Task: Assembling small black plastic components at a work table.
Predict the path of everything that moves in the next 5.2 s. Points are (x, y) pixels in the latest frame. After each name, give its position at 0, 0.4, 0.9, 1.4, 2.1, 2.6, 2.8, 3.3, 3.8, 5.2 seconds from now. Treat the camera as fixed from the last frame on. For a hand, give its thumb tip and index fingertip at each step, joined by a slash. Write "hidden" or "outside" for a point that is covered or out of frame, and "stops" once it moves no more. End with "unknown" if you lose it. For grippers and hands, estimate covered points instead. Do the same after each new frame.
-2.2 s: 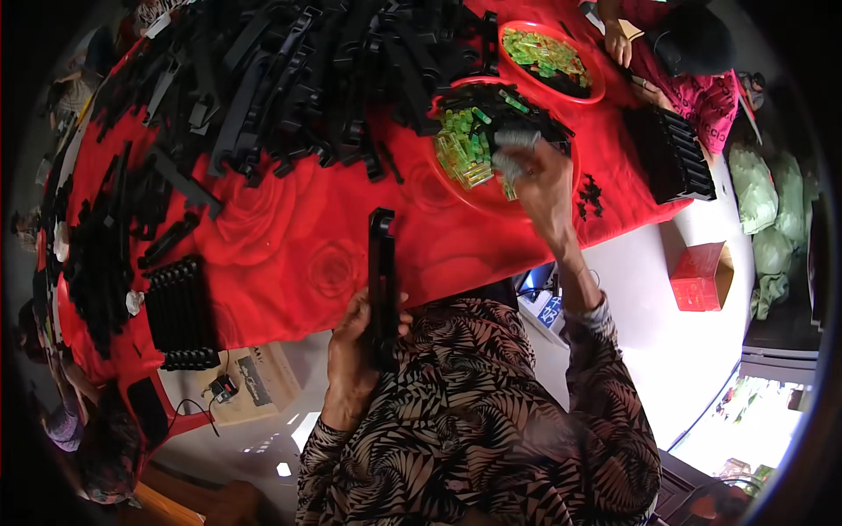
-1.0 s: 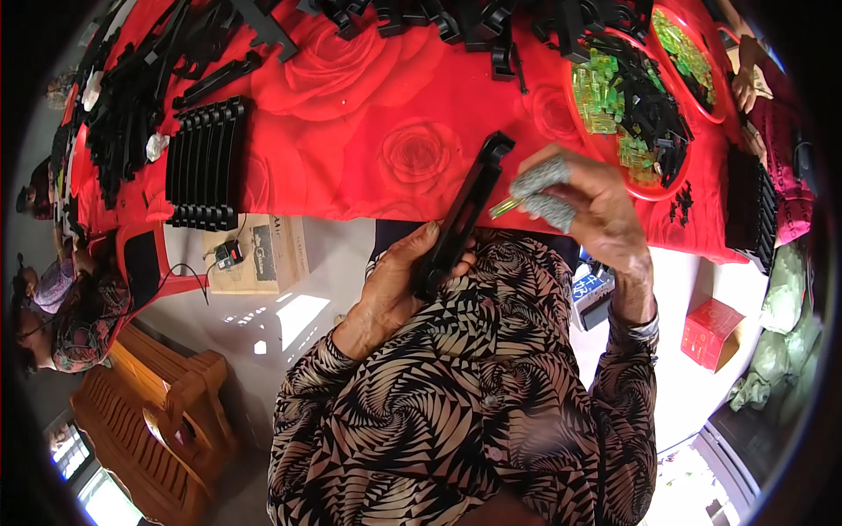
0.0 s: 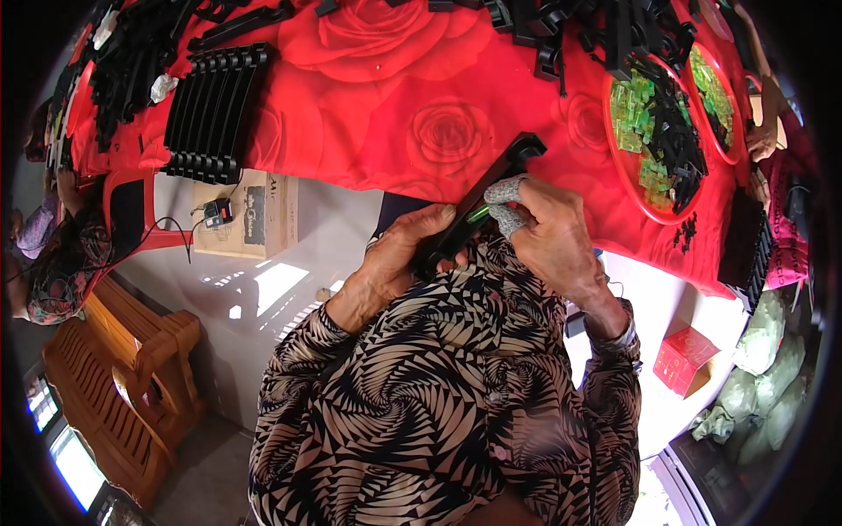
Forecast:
long black plastic bracket with hooked ends: (476, 204) (476, 205) (474, 206) (482, 199) (473, 208) (464, 213) (462, 217) (486, 261) (488, 258) (464, 173)
left hand: (447, 205)/(468, 220) (447, 206)/(468, 221) (466, 226)/(472, 219) (459, 230)/(461, 209) (452, 230)/(448, 216) (450, 225)/(440, 214) (447, 236)/(441, 219) (463, 273)/(461, 253) (465, 269)/(469, 244) (446, 178)/(470, 188)
right hand: (519, 218)/(514, 206) (513, 221)/(503, 200) (484, 240)/(485, 197) (472, 247)/(462, 196) (473, 252)/(459, 203) (525, 197)/(515, 168) (500, 215)/(485, 186) (529, 283)/(521, 253) (522, 276)/(516, 251) (493, 251)/(518, 177)

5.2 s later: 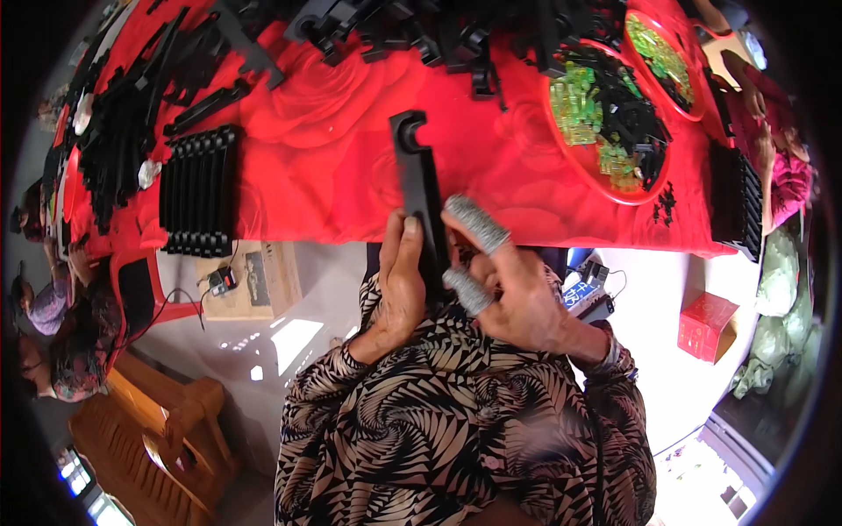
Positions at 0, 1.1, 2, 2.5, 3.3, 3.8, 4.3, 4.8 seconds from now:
long black plastic bracket with hooked ends: (422, 210) (445, 222) (444, 217) (434, 226) (453, 220) (459, 203) (460, 200) (452, 263)
small flat black plastic insert: hidden hidden hidden hidden hidden (493, 247) (492, 241) (509, 239)
left hand: (406, 219)/(432, 223) (425, 213)/(459, 222) (454, 250)/(452, 216) (465, 253)/(450, 226) (479, 254)/(474, 231) (482, 254)/(458, 224) (479, 246)/(455, 214) (450, 252)/(459, 249)
right hand: (460, 276)/(464, 205) (604, 169)/(613, 160) (588, 116)/(595, 96) (619, 125)/(630, 113) (531, 261)/(507, 240) (504, 252)/(502, 200) (501, 252)/(502, 205) (527, 232)/(526, 181)

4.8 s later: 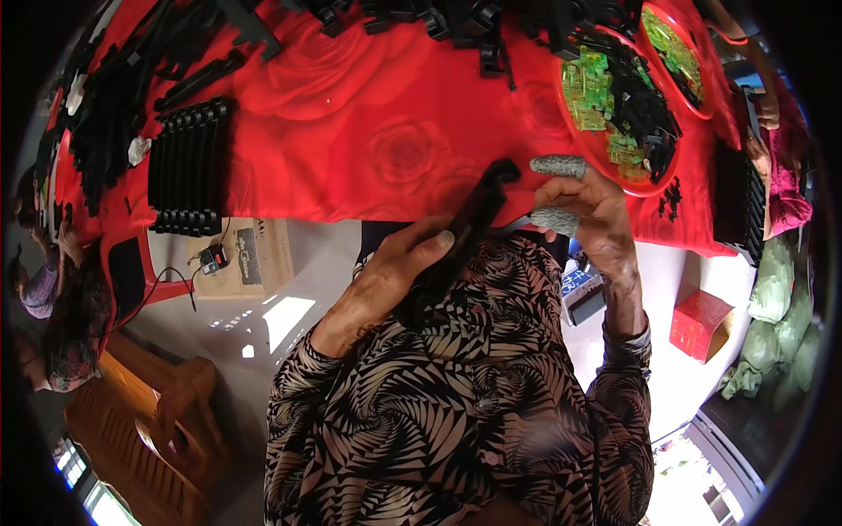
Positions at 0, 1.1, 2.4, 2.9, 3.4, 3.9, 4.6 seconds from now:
long black plastic bracket with hooked ends: (454, 246) (446, 229) (455, 221) (459, 217) (457, 214) (432, 229) (441, 224)
small flat black plastic insert: (516, 224) (461, 218) (464, 218) (465, 219) hidden hidden hidden
left hand: (453, 234)/(461, 231) (408, 214)/(445, 233) (414, 207)/(450, 232) (442, 227)/(452, 245) (453, 244)/(432, 213) (423, 243)/(403, 233) (424, 240)/(409, 226)
right hand: (535, 218)/(536, 164) (483, 210)/(470, 162) (496, 211)/(478, 146) (491, 212)/(481, 154) (492, 218)/(475, 158) (461, 239)/(444, 185) (511, 178)/(519, 142)

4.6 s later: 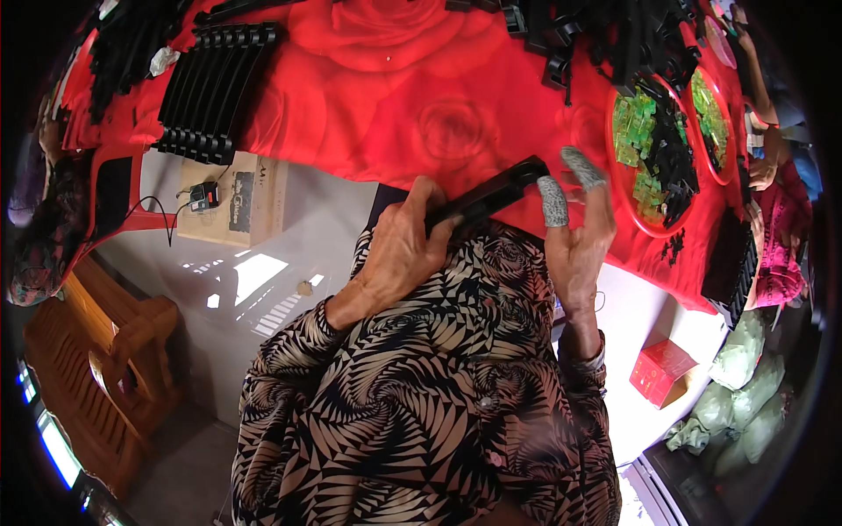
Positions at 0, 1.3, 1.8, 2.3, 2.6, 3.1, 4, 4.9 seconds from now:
long black plastic bracket with hooked ends: (467, 210) (515, 135) (503, 115) (493, 103) (503, 110) (503, 156) (477, 221) (469, 234)
left hand: (446, 222)/(435, 204) (490, 167)/(483, 130) (484, 149)/(477, 117) (484, 126)/(475, 128) (492, 134)/(483, 141) (493, 169)/(478, 171) (471, 231)/(457, 221) (452, 244)/(450, 229)
right hand: (551, 184)/(570, 153) (526, 147)/(521, 107) (516, 123)/(511, 95) (524, 137)/(534, 112) (544, 140)/(547, 117) (564, 165)/(594, 131) (539, 223)/(529, 210) (510, 246)/(514, 233)

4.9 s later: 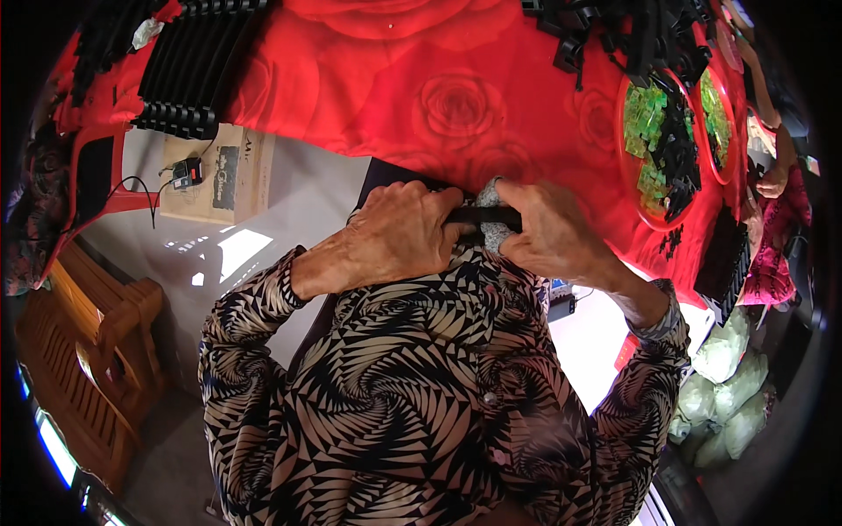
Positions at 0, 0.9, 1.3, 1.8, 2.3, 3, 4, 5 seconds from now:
long black plastic bracket with hooked ends: (468, 217) (478, 175) (467, 174) (471, 190) (474, 205) (489, 202) (473, 185) (498, 131)
left hand: (451, 227)/(448, 211) (427, 186)/(440, 130) (417, 182)/(427, 144) (424, 195)/(441, 164) (436, 217)/(462, 187) (445, 213)/(457, 176) (426, 194)/(437, 152) (457, 122)/(495, 153)
right hand: (512, 232)/(516, 218) (550, 223)/(539, 186) (537, 209)/(525, 157) (521, 224)/(508, 174) (517, 232)/(501, 191) (506, 232)/(506, 155) (528, 209)/(513, 179) (643, 151)/(644, 133)

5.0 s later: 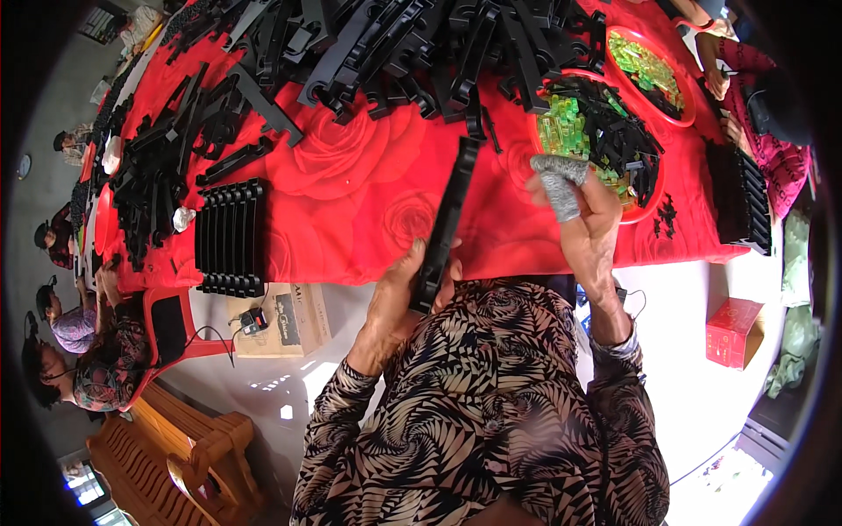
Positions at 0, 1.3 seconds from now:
long black plastic bracket with hooked ends: (446, 226) (466, 210)
left hand: (411, 237)/(455, 242) (458, 236)/(465, 224)
right hand: (544, 179)/(540, 163) (483, 260)/(482, 193)

